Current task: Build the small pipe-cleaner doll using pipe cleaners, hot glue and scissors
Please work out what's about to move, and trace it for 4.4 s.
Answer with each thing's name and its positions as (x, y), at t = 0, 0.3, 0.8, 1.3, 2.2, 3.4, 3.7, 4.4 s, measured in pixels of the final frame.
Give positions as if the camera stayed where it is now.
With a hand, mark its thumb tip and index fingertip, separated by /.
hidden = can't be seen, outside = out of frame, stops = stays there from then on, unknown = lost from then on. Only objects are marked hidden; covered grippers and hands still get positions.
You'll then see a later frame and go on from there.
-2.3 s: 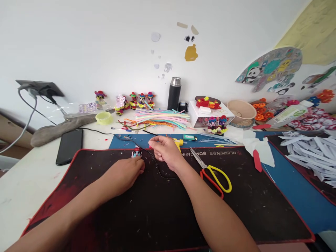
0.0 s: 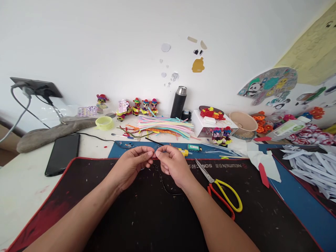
tiny dark pipe-cleaner piece: (155, 153) (154, 153) (154, 152) (158, 149) (155, 154) hidden hidden (145, 176)
left hand: (157, 153)/(154, 152) (157, 154)/(154, 153) (155, 152)/(154, 148) (145, 149)/(147, 143) (139, 160)/(148, 157) (128, 154)/(142, 147) (120, 151)/(142, 145) (120, 152)/(148, 147)
right hand: (154, 152)/(158, 154) (152, 154)/(156, 156) (153, 151)/(157, 155) (158, 147)/(161, 151) (154, 151)/(157, 155) (155, 156)/(159, 162) (153, 169)/(153, 173) (148, 174)/(146, 174)

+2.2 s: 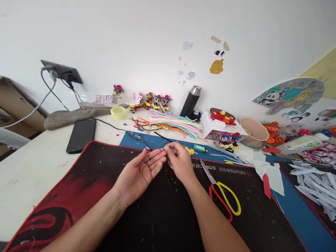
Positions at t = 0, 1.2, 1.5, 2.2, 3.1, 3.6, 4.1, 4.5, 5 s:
tiny dark pipe-cleaner piece: (164, 148) hidden hidden (153, 166) (150, 171) (144, 174) (143, 176) (143, 177) (135, 171)
left hand: (148, 151)/(158, 150) (139, 144)/(152, 140) (133, 141)/(152, 138) (133, 141)/(158, 141) (134, 145)/(157, 145) (132, 145)/(155, 144) (132, 146)/(155, 146) (135, 147)/(158, 146) (121, 142)/(144, 140)
right hand: (164, 145)/(166, 150) (165, 150)/(166, 156) (162, 162)/(161, 166) (157, 166)/(154, 165) (153, 170)/(151, 172) (153, 170)/(148, 171) (152, 167)/(148, 167) (150, 170)/(148, 172) (152, 175)/(151, 177)

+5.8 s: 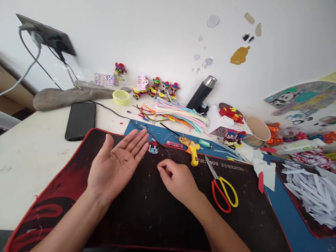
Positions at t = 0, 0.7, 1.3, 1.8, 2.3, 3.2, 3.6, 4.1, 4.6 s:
tiny dark pipe-cleaner piece: (126, 160) (139, 167) (147, 173) hidden hidden (155, 171) (155, 173) (157, 175) (155, 170)
left hand: (111, 133)/(135, 128) (129, 138)/(149, 135) (138, 140)/(160, 144) (151, 155)/(155, 150) (153, 175)/(161, 169) (155, 169)/(152, 173) stops
right hand: (161, 168)/(158, 169) (158, 170)/(154, 171) (150, 174)/(148, 177) (154, 175)/(156, 177) (157, 173)/(161, 176) (161, 173)/(166, 175) (167, 166)/(165, 183) (158, 175)/(165, 177) (171, 162)/(159, 166)

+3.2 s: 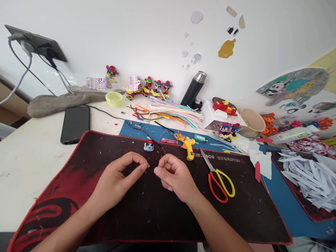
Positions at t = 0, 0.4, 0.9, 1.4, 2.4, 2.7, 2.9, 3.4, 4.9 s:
left hand: (148, 164)/(146, 169) (148, 162)/(146, 170) (150, 164)/(148, 171) (148, 163)/(146, 171) (155, 175)/(149, 179) (149, 164)/(150, 170) (151, 165)/(150, 172) (155, 167)/(152, 174) (156, 171)/(150, 180)
right hand: (154, 168)/(161, 170) (159, 160)/(159, 177) (151, 169)/(159, 172) (164, 157)/(153, 162) (156, 168)/(149, 162) (158, 166)/(153, 167) (159, 164)/(155, 167) (156, 169)/(153, 173) (156, 171)/(154, 173)

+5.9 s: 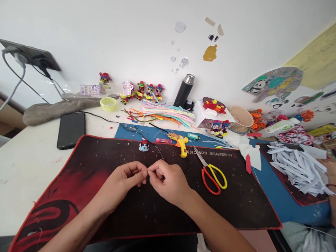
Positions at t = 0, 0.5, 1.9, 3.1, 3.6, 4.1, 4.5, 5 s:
left hand: (151, 171)/(146, 180) (151, 169)/(146, 178) (150, 168)/(147, 178) (147, 171)/(147, 174) stops

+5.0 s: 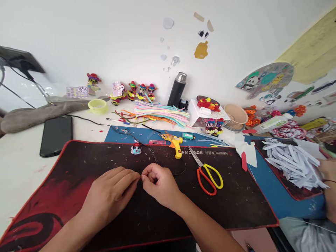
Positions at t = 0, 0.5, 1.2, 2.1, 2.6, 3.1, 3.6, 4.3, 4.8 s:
left hand: (137, 177)/(140, 180) (137, 177)/(140, 183) (136, 180)/(138, 186) (137, 181)/(136, 189) (136, 181)/(134, 187) (136, 176)/(132, 182) (136, 176)/(132, 182) (132, 167)/(127, 176) (139, 176)/(136, 183)
right hand: (143, 180)/(144, 180) (143, 183)/(144, 183) (143, 185)/(143, 186) (141, 184)/(142, 185) (142, 178)/(141, 181) (144, 172)/(149, 180) (139, 177)/(148, 181) (142, 174)/(141, 182) (142, 173)/(142, 177)

